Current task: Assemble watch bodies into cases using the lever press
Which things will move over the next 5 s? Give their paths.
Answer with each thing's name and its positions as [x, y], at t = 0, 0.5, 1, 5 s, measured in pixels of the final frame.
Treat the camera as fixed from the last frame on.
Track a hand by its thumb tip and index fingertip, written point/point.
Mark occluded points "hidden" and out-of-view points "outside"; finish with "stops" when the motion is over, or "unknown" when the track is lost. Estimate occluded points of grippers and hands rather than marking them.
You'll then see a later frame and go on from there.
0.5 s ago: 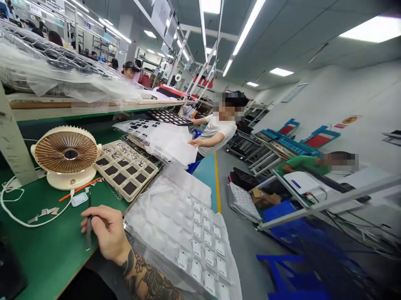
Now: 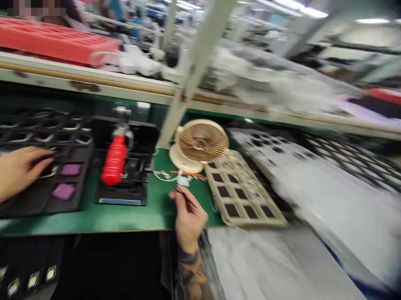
black tweezers: [186, 198] [182, 193] [154, 195] [184, 195]
white watch body: hidden [81, 132] [99, 198] hidden
left hand: [54, 152]/[55, 149] [81, 138]/[86, 139] [105, 195]/[112, 199] unknown
right hand: [171, 193]/[171, 187] [172, 193]/[175, 188] [154, 195]/[155, 195] [224, 250]/[226, 241]

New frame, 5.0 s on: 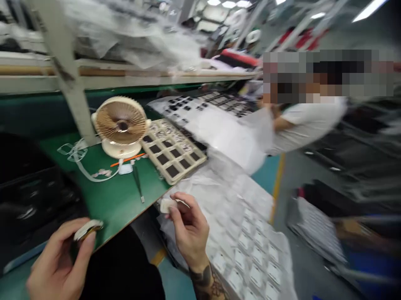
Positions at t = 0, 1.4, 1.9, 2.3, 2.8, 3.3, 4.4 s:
red-handled press lever: [76, 149] [76, 149] outside outside stops
white watch body: hidden [50, 233] [17, 254] [67, 234] [80, 233] [74, 241] [53, 238]
white watch case: [167, 205] [49, 231] [16, 252] [67, 232] [80, 231] [74, 240] [53, 237]
right hand: [177, 206]/[177, 197] [57, 206]/[54, 183] outside [146, 170]/[146, 170] [174, 142]/[171, 142] [167, 144]/[164, 148] [59, 253]/[76, 222]

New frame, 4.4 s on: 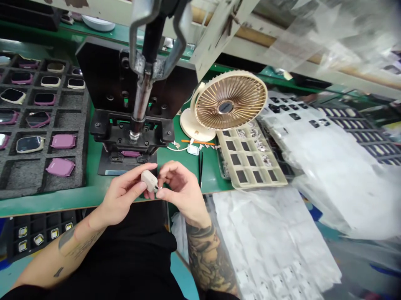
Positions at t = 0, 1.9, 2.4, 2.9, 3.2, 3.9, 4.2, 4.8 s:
red-handled press lever: [160, 17] [160, 17] [178, 70] [195, 118] stops
black tweezers: [200, 167] [200, 167] [200, 167] [200, 167] [202, 162] [178, 182] [163, 193] [156, 189]
pink watch case: [130, 153] [113, 180] [76, 122] [69, 120] stops
white watch body: [150, 181] [125, 151] [125, 151] [125, 151] [125, 151] hidden hidden hidden
white watch case: [150, 180] [125, 151] [125, 151] [125, 151] [125, 151] hidden hidden hidden
white watch body: [76, 83] [76, 83] [76, 83] [76, 82] [55, 65] [119, 174] stops
left hand: [150, 182]/[157, 165] [119, 189]/[123, 172] [72, 119]/[75, 115] [92, 81]/[83, 87] [54, 60]/[61, 73] [123, 172]/[127, 161] [125, 175]/[126, 162] [128, 179]/[128, 162]
right hand: [152, 194]/[161, 178] [135, 187]/[113, 181] unknown

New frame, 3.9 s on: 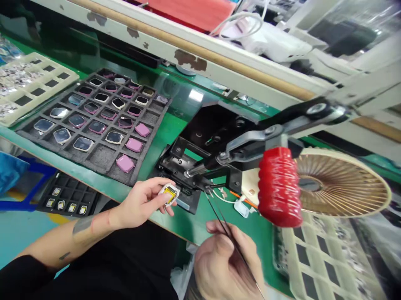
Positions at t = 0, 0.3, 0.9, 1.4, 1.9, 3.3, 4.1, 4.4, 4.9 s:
black tweezers: [232, 240] [210, 240] [199, 230] [218, 231] outside [246, 233] stops
white watch body: [169, 194] [168, 194] [168, 196] [167, 192] hidden hidden [192, 233] [184, 225] [185, 214]
left hand: [172, 194]/[176, 185] [170, 198]/[174, 185] [170, 202]/[177, 187] [169, 196]/[174, 181] [168, 197]/[168, 180] [188, 227]/[194, 218] [197, 248]/[199, 241] [193, 237]/[188, 229] [190, 222]/[194, 222]
right hand: [219, 228]/[231, 227] [195, 223]/[198, 219] [186, 218]/[188, 212] [207, 230]/[211, 221] [312, 270]/[302, 273] [322, 234]/[321, 232] unknown

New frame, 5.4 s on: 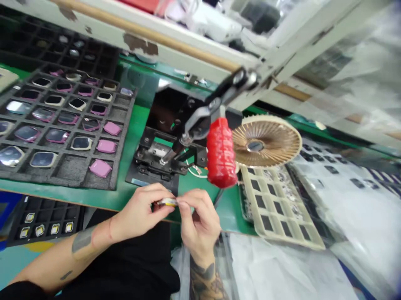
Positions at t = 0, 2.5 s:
right hand: [181, 201]/[176, 204] [270, 275]/[271, 267]

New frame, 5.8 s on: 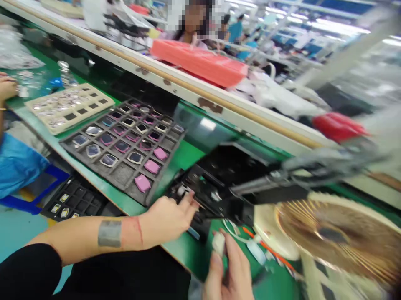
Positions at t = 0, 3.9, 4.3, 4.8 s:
black foam grid tray: hidden [117, 144] [127, 149] [127, 149]
left hand: [185, 215]/[196, 202] [103, 96]/[107, 106] [113, 133]/[124, 135] [133, 135]/[133, 137]

